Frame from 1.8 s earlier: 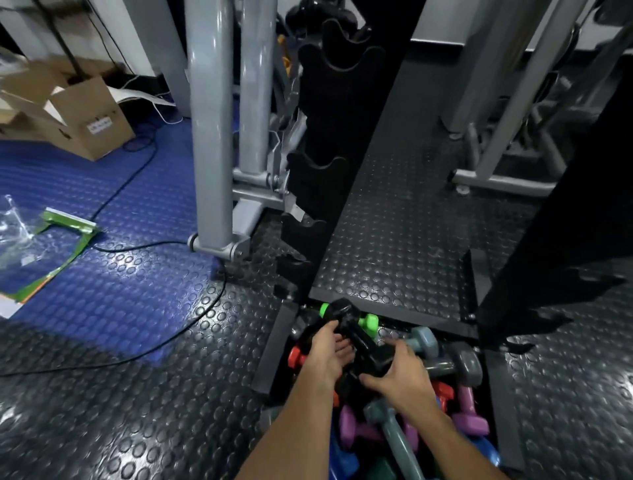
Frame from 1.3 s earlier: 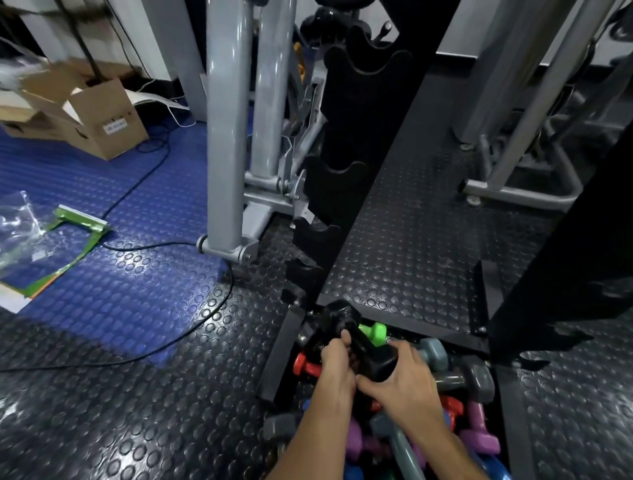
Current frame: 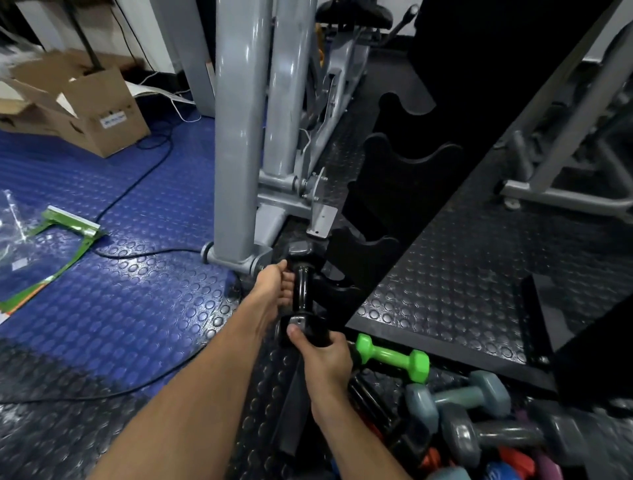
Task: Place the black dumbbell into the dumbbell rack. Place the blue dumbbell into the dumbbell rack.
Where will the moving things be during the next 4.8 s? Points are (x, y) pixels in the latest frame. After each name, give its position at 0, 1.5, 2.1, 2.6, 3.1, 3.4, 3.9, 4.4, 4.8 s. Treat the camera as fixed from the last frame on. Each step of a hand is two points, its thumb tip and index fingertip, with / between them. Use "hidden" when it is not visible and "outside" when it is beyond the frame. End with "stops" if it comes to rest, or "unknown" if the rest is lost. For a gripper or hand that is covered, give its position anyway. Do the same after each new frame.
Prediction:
black dumbbell: (303, 291) (318, 327) stops
dark blue dumbbell: outside outside outside outside (397, 463) (366, 406) (310, 294) (315, 252) (335, 275)
left hand: (286, 263)/(289, 278) (382, 394)/(389, 394) outside outside (324, 414)/(351, 426) (303, 369)/(346, 375) (255, 252)/(306, 275) (277, 193)/(311, 240) (298, 195)/(340, 242)
right hand: (291, 330)/(312, 331) (421, 420)/(418, 421) outside outside outside/(434, 441) (387, 460)/(409, 400) (306, 336)/(343, 322) (314, 286)/(333, 295) (354, 291)/(335, 310)

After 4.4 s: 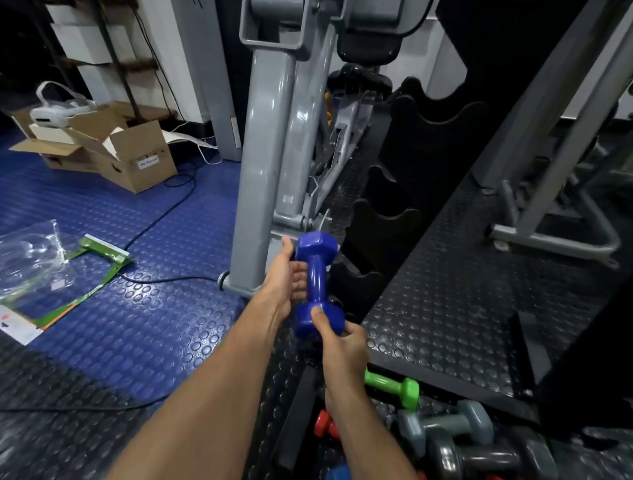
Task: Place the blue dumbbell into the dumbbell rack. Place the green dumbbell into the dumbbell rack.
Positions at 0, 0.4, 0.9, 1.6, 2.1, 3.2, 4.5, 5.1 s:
dark blue dumbbell: (318, 283) (334, 304) (335, 307) (336, 314) stops
dark green dumbbell: outside outside outside outside outside hidden outside (358, 383)
left hand: (289, 235)/(315, 274) (306, 237)/(339, 276) (301, 247)/(335, 274) (311, 359)/(335, 371) (347, 453)/(369, 478) outside (382, 450)/(411, 475) (277, 344)/(306, 344)
right hand: (316, 311)/(331, 321) (349, 318)/(333, 334) (351, 321)/(339, 332) (361, 371)/(360, 387) (392, 464)/outside outside (453, 468)/(475, 415) (384, 428)/(395, 407)

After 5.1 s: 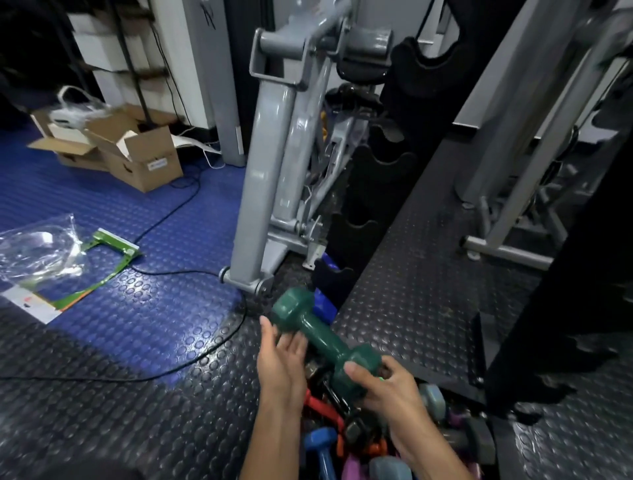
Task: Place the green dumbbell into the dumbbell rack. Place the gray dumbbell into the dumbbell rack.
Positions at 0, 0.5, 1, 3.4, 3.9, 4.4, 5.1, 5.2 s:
dark green dumbbell: (325, 339) (308, 286) (318, 236) (331, 270) stops
dark gray dumbbell: hidden hidden hidden outside outside (274, 419) (292, 299) (290, 280)
left hand: (269, 316)/(292, 320) (268, 259)/(297, 269) (294, 188)/(317, 225) unknown
right hand: (343, 374)/(355, 365) (321, 312)/(325, 310) (315, 243)/(314, 264) (272, 458)/(290, 451) (270, 461)/(283, 452) (264, 407)/(292, 388) (299, 300)/(334, 295) (297, 283)/(334, 279)

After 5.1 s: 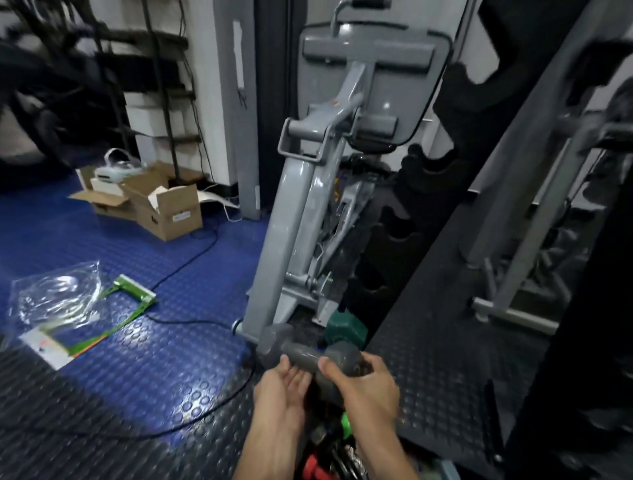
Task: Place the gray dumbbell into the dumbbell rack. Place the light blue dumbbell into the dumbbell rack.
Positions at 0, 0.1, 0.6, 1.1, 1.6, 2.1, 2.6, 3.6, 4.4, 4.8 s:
dark gray dumbbell: (309, 357) (308, 338) (342, 253) (358, 265) (368, 283) stops
light blue-gray dumbbell: outside outside outside outside outside outside outside (422, 476) (409, 452) (379, 423)
left hand: (292, 364)/(303, 362) (295, 346)/(302, 340) (309, 218)/(323, 241) (347, 219)/(365, 246) (360, 215)/(387, 253) (332, 238)/(354, 250) (335, 384)/(344, 382) (403, 447)/(390, 465) (384, 431)/(365, 427) (323, 413)/(332, 412)
right hand: (318, 360)/(349, 356) (318, 343)/(350, 340) (337, 270)/(352, 290) (366, 262)/(358, 286) (390, 283)/(375, 294) (399, 297)/(386, 311) (399, 392)/(394, 406) (441, 460)/(444, 475) (443, 444)/(439, 449) (411, 426)/(420, 395)

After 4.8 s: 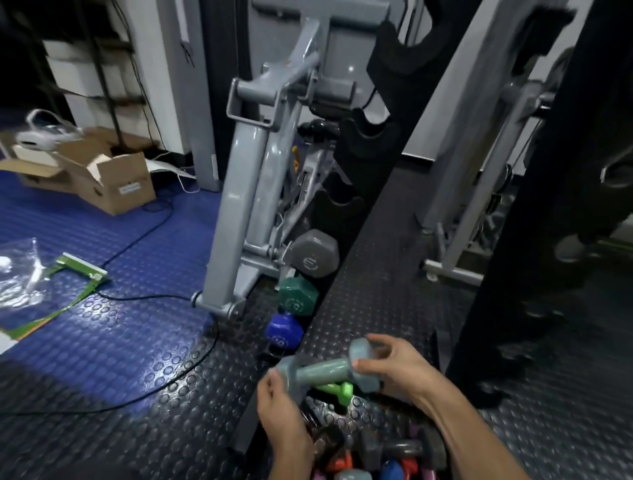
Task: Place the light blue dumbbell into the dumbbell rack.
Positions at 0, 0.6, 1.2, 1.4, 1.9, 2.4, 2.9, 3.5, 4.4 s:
light blue-gray dumbbell: (325, 372) (281, 275) (291, 189) (304, 162) (319, 166) (331, 182) (335, 189) (337, 194) (337, 194)
left hand: (274, 369)/(284, 367) (227, 290)/(207, 275) (251, 185)/(278, 192) (265, 134)/(295, 157) (302, 123)/(327, 157) (318, 113)/(354, 160) (328, 124)/(354, 152) (300, 300)/(297, 292) (272, 461)/outside
right hand: (352, 371)/(362, 345) (301, 290)/(320, 240) (313, 204)/(339, 188) (319, 171)/(336, 189) (329, 168)/(331, 192) (352, 195)/(312, 219) (359, 184)/(347, 208) (356, 318)/(355, 326) (290, 467)/(291, 450)

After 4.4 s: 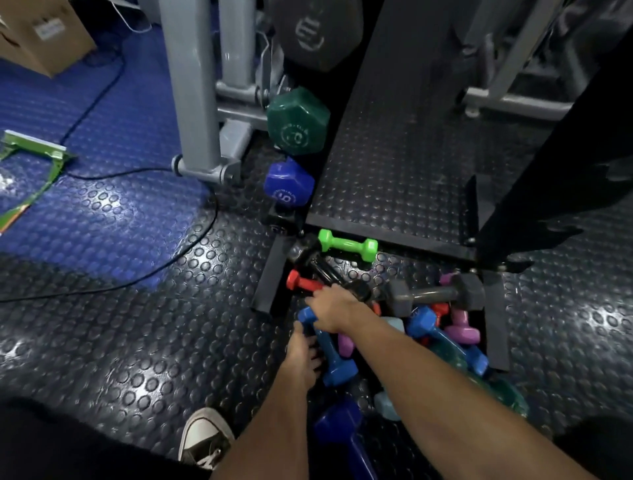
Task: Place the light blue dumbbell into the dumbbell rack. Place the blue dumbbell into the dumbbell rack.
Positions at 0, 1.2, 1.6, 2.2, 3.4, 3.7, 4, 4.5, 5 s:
medium blue dumbbell: (327, 346) (286, 134) outside outside outside stops
pink dumbbell: (348, 344) (348, 344) (348, 344) (348, 344) (348, 344) (348, 344) (348, 344) (375, 345) (376, 345)
left hand: (298, 318)/(324, 337) (225, 133)/(246, 141) outside unknown
right hand: (316, 321)/(316, 307) (309, 132)/(349, 68) unknown

